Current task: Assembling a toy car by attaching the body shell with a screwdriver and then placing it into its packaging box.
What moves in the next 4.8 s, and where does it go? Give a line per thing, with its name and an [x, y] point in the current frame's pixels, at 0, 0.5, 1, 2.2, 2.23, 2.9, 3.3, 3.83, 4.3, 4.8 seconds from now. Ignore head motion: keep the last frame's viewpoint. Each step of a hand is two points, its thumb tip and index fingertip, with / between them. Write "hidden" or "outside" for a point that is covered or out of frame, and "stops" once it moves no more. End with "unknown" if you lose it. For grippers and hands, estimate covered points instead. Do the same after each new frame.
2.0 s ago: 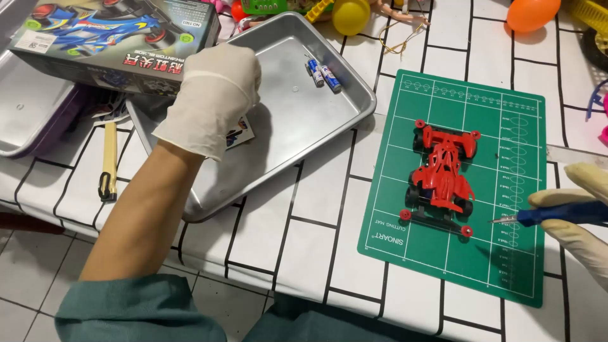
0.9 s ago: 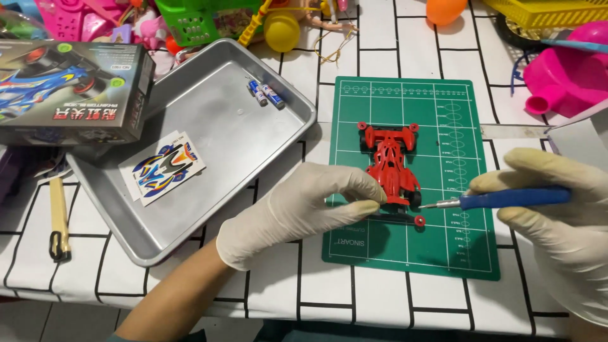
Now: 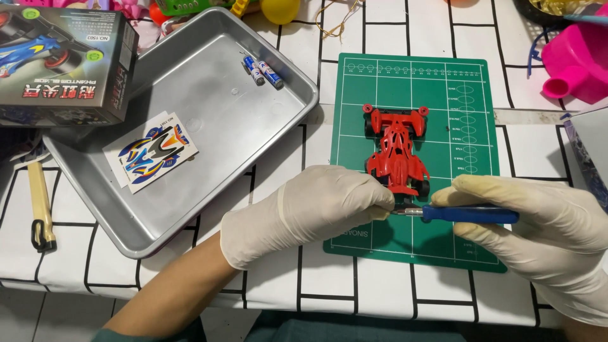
blue-handled screwdriver: [461, 214] [447, 221] [447, 222] [396, 206] [396, 206] [388, 204] [387, 205] [377, 205] stops
tiny silver screw: [392, 211] hidden hidden [353, 207] stops
left hand: [382, 212]/[385, 205] [389, 211]/[378, 210] [388, 207]/[377, 209] [358, 193]/[347, 206] [358, 192]/[348, 206] [354, 196]/[355, 198] [352, 200]/[357, 205] [350, 199]/[357, 208] stops
right hand: [453, 231]/[456, 181] [436, 233]/[441, 187] [438, 236]/[445, 187] [397, 209]/[384, 174] [397, 209]/[384, 174] [390, 208]/[380, 173] [389, 211]/[381, 177] [393, 204]/[378, 182] [392, 199]/[377, 184] [391, 208]/[389, 185]

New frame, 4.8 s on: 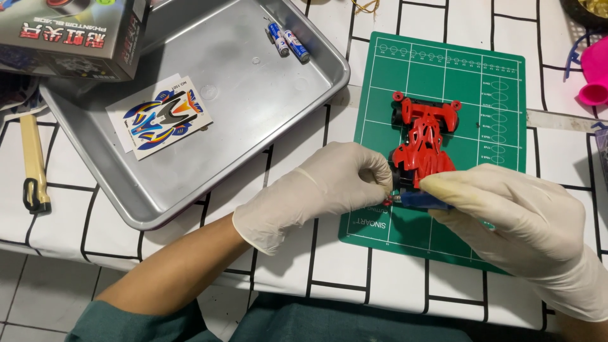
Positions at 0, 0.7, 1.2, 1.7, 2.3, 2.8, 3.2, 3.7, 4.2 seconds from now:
right hand: [431, 202]/[438, 178] [445, 197]/[439, 180] [438, 205]/[431, 184] [459, 223]/[441, 180] [434, 210]/[430, 188] [428, 216]/[426, 197] [430, 219]/[424, 190] [425, 208]/[421, 194] [431, 211]/[435, 187]

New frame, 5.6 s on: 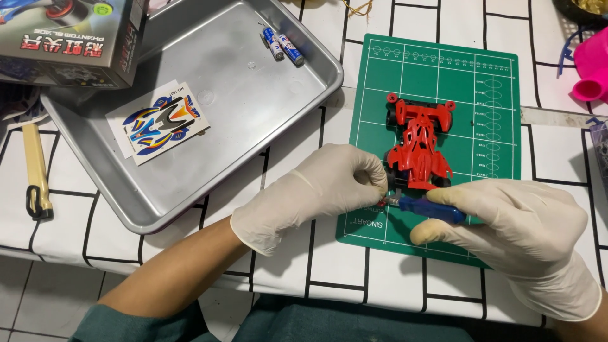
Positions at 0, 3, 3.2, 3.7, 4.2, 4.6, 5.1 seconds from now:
blue-handled screwdriver: [427, 208] [527, 150] [489, 172] [473, 171] [481, 170] [482, 160] [486, 162]
left hand: [372, 192]/[381, 202] [433, 110]/[435, 107] [424, 112]/[426, 109] [425, 133]/[428, 126] [428, 135]/[435, 131] [426, 133]/[433, 124] [435, 136]/[437, 123]
right hand: [410, 237]/[438, 188] [525, 172]/[508, 156] [490, 184]/[522, 170] [472, 190]/[473, 191] [479, 181]/[497, 192] [482, 178]/[517, 172] [485, 177]/[523, 168]

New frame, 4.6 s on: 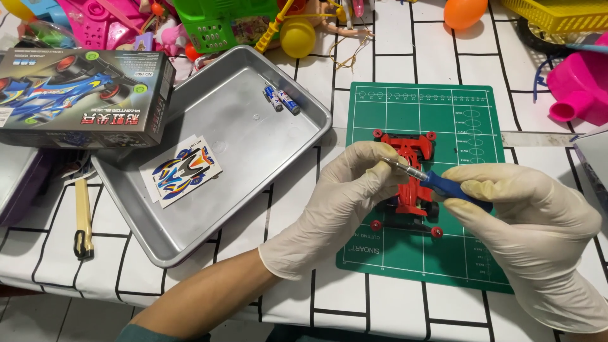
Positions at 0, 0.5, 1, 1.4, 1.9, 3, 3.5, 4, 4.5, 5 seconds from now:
blue-handled screwdriver: [445, 186] [450, 188] [452, 191] [454, 190] [506, 139] [475, 162] [475, 166] [474, 168] [517, 110] [486, 102]
tiny silver screw: [387, 160] [392, 164] [396, 172] [391, 168] [426, 139] [403, 168] [406, 169] [404, 171] [441, 141] [440, 131]
left hand: [386, 168]/[393, 160] [392, 170]/[393, 159] [392, 171]/[393, 166] [396, 176]/[395, 159] [381, 154]/[386, 135] [403, 174]/[406, 161] [405, 175]/[405, 164] [408, 182]/[404, 160] [405, 181]/[405, 147] [414, 199]/[418, 166]
right hand: [448, 202]/[473, 195] [452, 201]/[480, 191] [454, 205]/[481, 195] [459, 204]/[485, 193] [516, 143]/[533, 123] [473, 166]/[488, 145] [474, 171]/[495, 151] [468, 175]/[494, 151] [510, 118]/[550, 77] [477, 105]/[503, 71]

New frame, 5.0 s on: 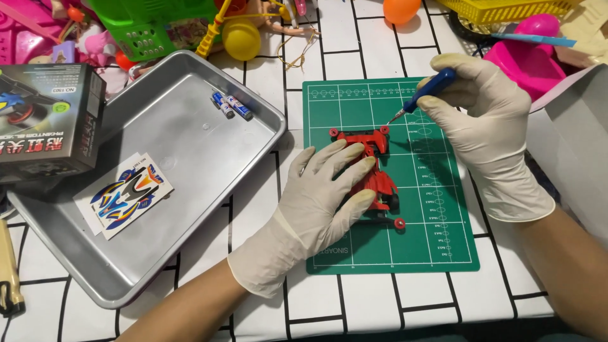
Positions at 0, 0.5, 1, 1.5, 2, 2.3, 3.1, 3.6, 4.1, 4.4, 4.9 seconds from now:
blue-handled screwdriver: [425, 93] [419, 99] [418, 100] [413, 105] [405, 108] [403, 109] stops
right hand: [418, 97]/[436, 63] [410, 106]/[425, 74] [408, 108]/[423, 77] [400, 113]/[418, 78] [412, 102]/[416, 78] [414, 101]/[412, 82] [407, 104]/[406, 80] [401, 105]/[402, 77] [400, 110]/[398, 84] [399, 109]/[400, 81] [400, 111]/[395, 83]

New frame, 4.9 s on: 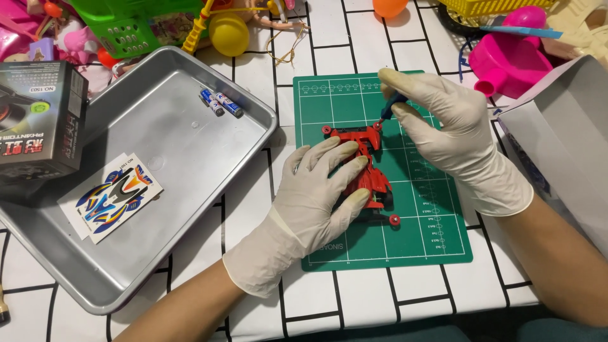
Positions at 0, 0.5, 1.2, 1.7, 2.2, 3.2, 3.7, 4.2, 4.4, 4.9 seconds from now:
blue-handled screwdriver: [391, 104] [391, 104] [399, 101] [423, 98] [430, 104] [439, 99] [429, 118] [397, 156] stops
tiny silver screw: hidden hidden hidden [190, 88] hidden hidden [343, 135] [328, 153] stops
left hand: [368, 194]/[365, 159] [367, 194]/[366, 160] [367, 192]/[366, 159] [311, 174]/[320, 152] [188, 80]/[206, 76] [240, 57]/[239, 51] [336, 145]/[336, 144] [322, 151]/[323, 145] stops
right hand: [392, 103]/[387, 75] [388, 108]/[387, 75] [389, 107]/[401, 70] [416, 99]/[436, 61] [425, 106]/[441, 71] [439, 105]/[455, 62] [433, 126]/[458, 93] [400, 172]/[411, 144] stops

